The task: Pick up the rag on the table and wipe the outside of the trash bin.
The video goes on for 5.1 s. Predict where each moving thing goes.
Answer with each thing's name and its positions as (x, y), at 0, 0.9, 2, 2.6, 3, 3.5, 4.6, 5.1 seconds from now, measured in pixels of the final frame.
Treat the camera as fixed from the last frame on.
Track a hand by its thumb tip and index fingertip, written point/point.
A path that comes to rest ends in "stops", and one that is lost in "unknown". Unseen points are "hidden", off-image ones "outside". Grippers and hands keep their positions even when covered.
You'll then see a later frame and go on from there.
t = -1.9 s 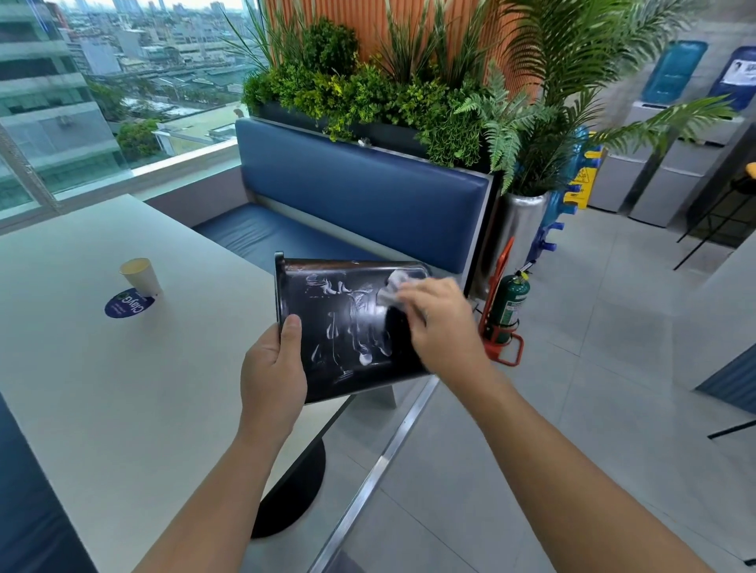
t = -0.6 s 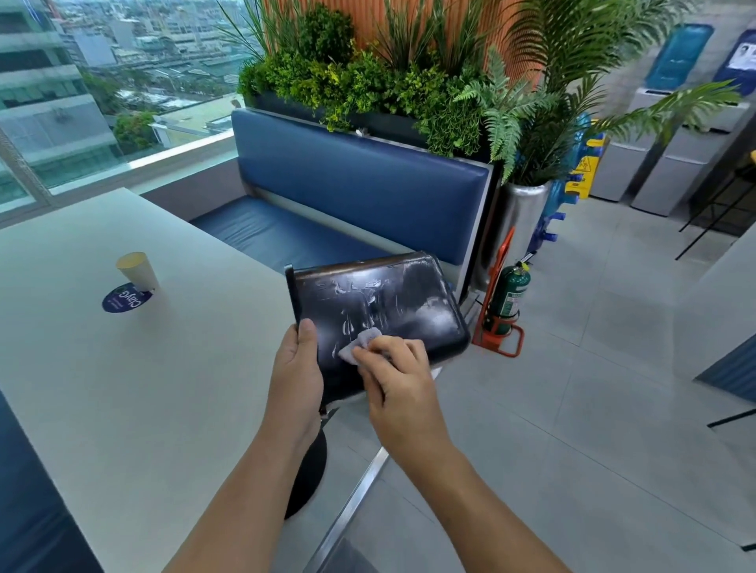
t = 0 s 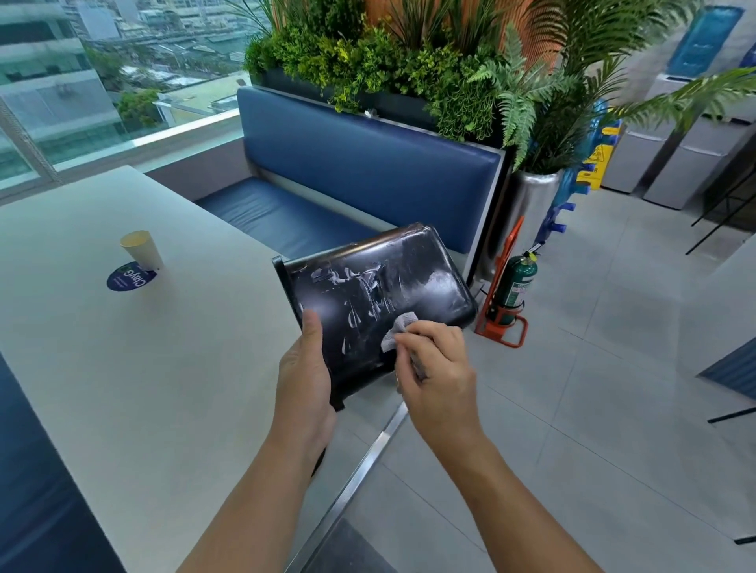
black plastic trash bin: (372, 307) (343, 302) (331, 310) (322, 331) (291, 339) (224, 359) (259, 349) (315, 329)
gray rag: (400, 331) (353, 351) (355, 338) (380, 339) (357, 340) (207, 406) (311, 358) (335, 352)
left hand: (310, 309)/(343, 313) (293, 310)/(326, 349) (256, 318)/(282, 365) (240, 336)/(276, 373) (214, 344)/(244, 387) (136, 367)/(163, 413) (189, 350)/(213, 392) (260, 328)/(284, 361)
right hand: (405, 346)/(402, 336) (357, 362)/(352, 353) (357, 347)/(346, 342) (381, 347)/(372, 338) (359, 346)/(351, 338) (213, 417)/(193, 410) (309, 367)/(303, 359) (339, 361)/(324, 355)

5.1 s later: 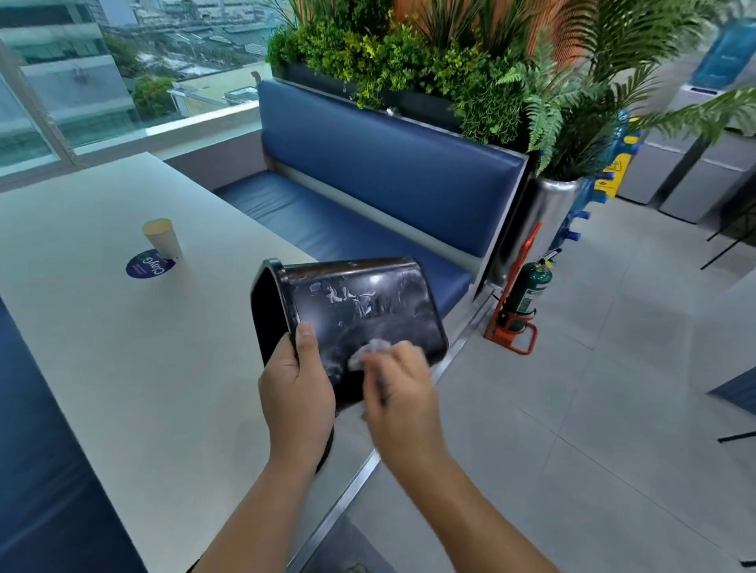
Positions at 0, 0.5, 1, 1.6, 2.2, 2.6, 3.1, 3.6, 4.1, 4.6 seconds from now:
black plastic trash bin: (351, 328) (399, 329) (431, 338) (456, 332) (461, 330) (482, 337) (482, 324) (476, 319) (473, 325) (482, 332)
gray rag: (370, 353) (467, 327) (498, 311) (459, 366) (502, 318) (510, 324) (486, 331) (470, 337) (473, 332) (483, 312)
left hand: (297, 325)/(320, 360) (348, 329)/(356, 376) (375, 333)/(383, 384) (403, 326)/(418, 370) (422, 326)/(427, 373) (456, 329)/(444, 376) (441, 315)/(439, 361) (426, 311)/(434, 355) (422, 316)/(425, 362) (429, 319)/(428, 365)
right hand: (374, 362)/(359, 356) (464, 334)/(457, 328) (497, 314)/(489, 308) (462, 376)/(453, 369) (503, 315)/(496, 309) (510, 324)/(503, 317) (489, 341)/(482, 333) (471, 343)/(463, 338) (473, 340)/(463, 335) (485, 316)/(476, 312)

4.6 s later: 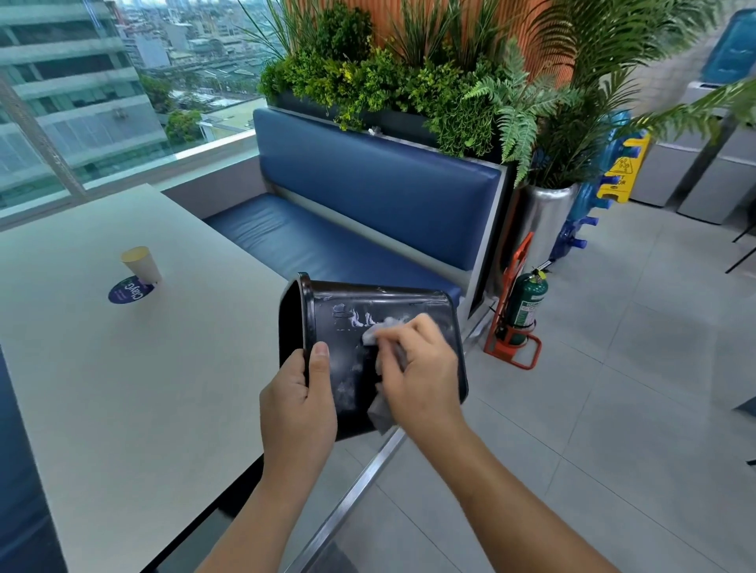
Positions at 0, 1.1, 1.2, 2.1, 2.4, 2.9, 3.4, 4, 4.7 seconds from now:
black plastic trash bin: (373, 357) (362, 348) (367, 348) (372, 355) (370, 358) (354, 351) (344, 347) (337, 348) (327, 353)
gray rag: (382, 336) (381, 346) (351, 358) (321, 310) (311, 304) (307, 300) (325, 302) (349, 297) (375, 317)
left hand: (317, 344)/(311, 393) (307, 339)/(300, 388) (310, 339)/(309, 386) (308, 347)/(315, 394) (313, 359)/(317, 405) (304, 362)/(314, 396) (299, 356)/(306, 383) (292, 356)/(298, 387) (280, 360)/(288, 391)
right hand: (385, 339)/(373, 335) (385, 353)/(372, 352) (360, 364)/(348, 361) (335, 327)/(323, 314) (329, 312)/(311, 290) (328, 301)/(312, 289) (335, 311)/(323, 308) (355, 300)/(343, 299) (381, 317)/(369, 309)

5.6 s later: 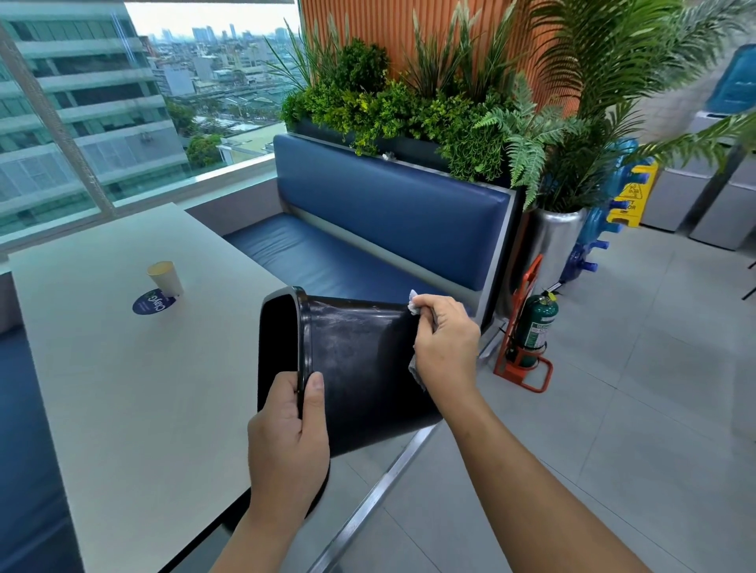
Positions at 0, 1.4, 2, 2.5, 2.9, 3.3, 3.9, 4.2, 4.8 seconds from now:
black plastic trash bin: (354, 369) (359, 369) (359, 350) (356, 354) (363, 362) (363, 365) (367, 353) (374, 345) (347, 349)
gray rag: (418, 312) (303, 339) (321, 426) (384, 348) (378, 309) (365, 347) (372, 354) (362, 353) (425, 316)
left hand: (314, 373)/(315, 409) (285, 361)/(303, 398) (292, 338)/(299, 368) (291, 348)/(307, 348) (292, 347)/(312, 358) (285, 350)/(307, 366) (285, 340)/(307, 358) (290, 328)/(313, 351) (263, 332)/(284, 365)
right hand: (428, 310)/(413, 302) (333, 343)/(313, 333) (336, 387)/(312, 384) (402, 318)/(390, 309) (389, 313)/(380, 295) (353, 358)/(339, 337) (373, 366)/(361, 340) (334, 373)/(322, 332) (440, 329)/(432, 300)

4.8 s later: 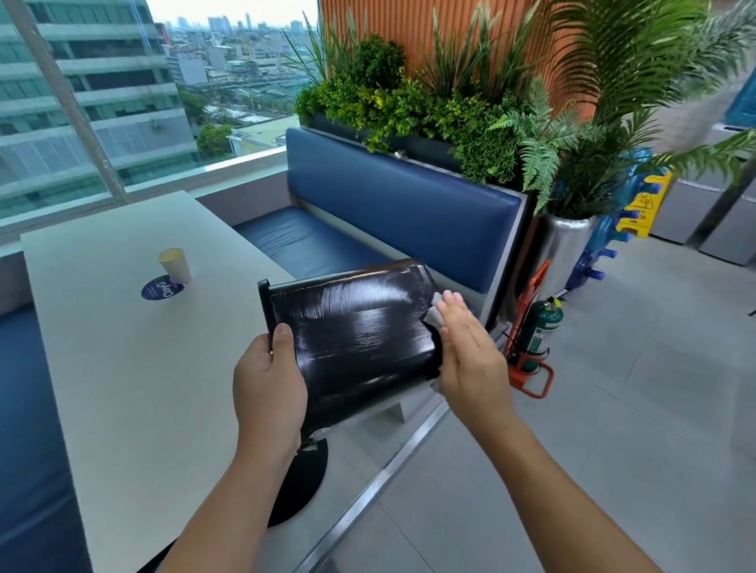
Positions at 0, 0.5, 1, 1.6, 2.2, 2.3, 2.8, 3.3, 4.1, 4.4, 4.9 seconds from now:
black plastic trash bin: (358, 343) (399, 344) (378, 341) (383, 344) (375, 351) (372, 351) (376, 351) (384, 351) (378, 362) (377, 356) (382, 348)
gray rag: (436, 314) (348, 306) (395, 316) (414, 286) (395, 297) (406, 295) (467, 316) (485, 389) (465, 407) (465, 415) (470, 413)
left hand: (277, 322)/(294, 355) (324, 327)/(337, 362) (300, 322)/(304, 367) (329, 325)/(326, 372) (313, 338)/(314, 376) (311, 337)/(314, 375) (305, 336)/(311, 373) (312, 338)/(321, 364) (298, 282)/(329, 298) (308, 297)/(334, 312) (303, 262)/(342, 302)
right hand: (450, 328)/(443, 299) (346, 316)/(342, 284) (400, 316)/(402, 278) (434, 287)/(438, 239) (392, 308)/(387, 278) (410, 308)/(404, 280) (475, 321)/(464, 307) (489, 334)/(462, 344) (449, 372)/(460, 330) (453, 382)/(467, 339) (457, 386)/(474, 342)

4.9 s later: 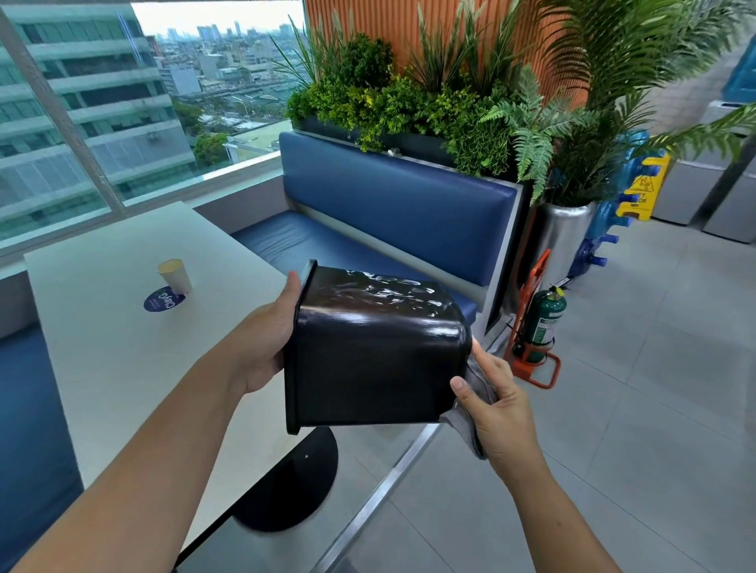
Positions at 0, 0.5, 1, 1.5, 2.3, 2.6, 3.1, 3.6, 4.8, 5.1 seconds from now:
black plastic trash bin: (378, 347) (393, 321) (411, 316) (400, 332) (354, 360) (343, 351) (332, 339) (328, 339) (316, 337) (315, 334)
gray rag: (469, 408) (461, 399) (477, 402) (573, 416) (324, 287) (300, 311) (293, 357) (288, 355) (327, 347) (329, 358)
left hand: (295, 266)/(337, 304) (317, 299)/(334, 292) (341, 270)/(364, 291) (318, 305)/(346, 317) (278, 334)/(311, 371) (271, 335)/(311, 349) (260, 327)/(299, 358) (259, 329)/(301, 351) (265, 329)/(268, 370) (259, 326)/(261, 370)
right hand: (455, 381)/(470, 337) (457, 375)/(482, 331) (479, 378)/(495, 340) (603, 394)/(603, 388) (316, 289)/(332, 239) (303, 307)/(306, 301) (301, 390)/(283, 384) (298, 377)/(284, 358) (330, 355)/(326, 348) (337, 372)/(331, 358)

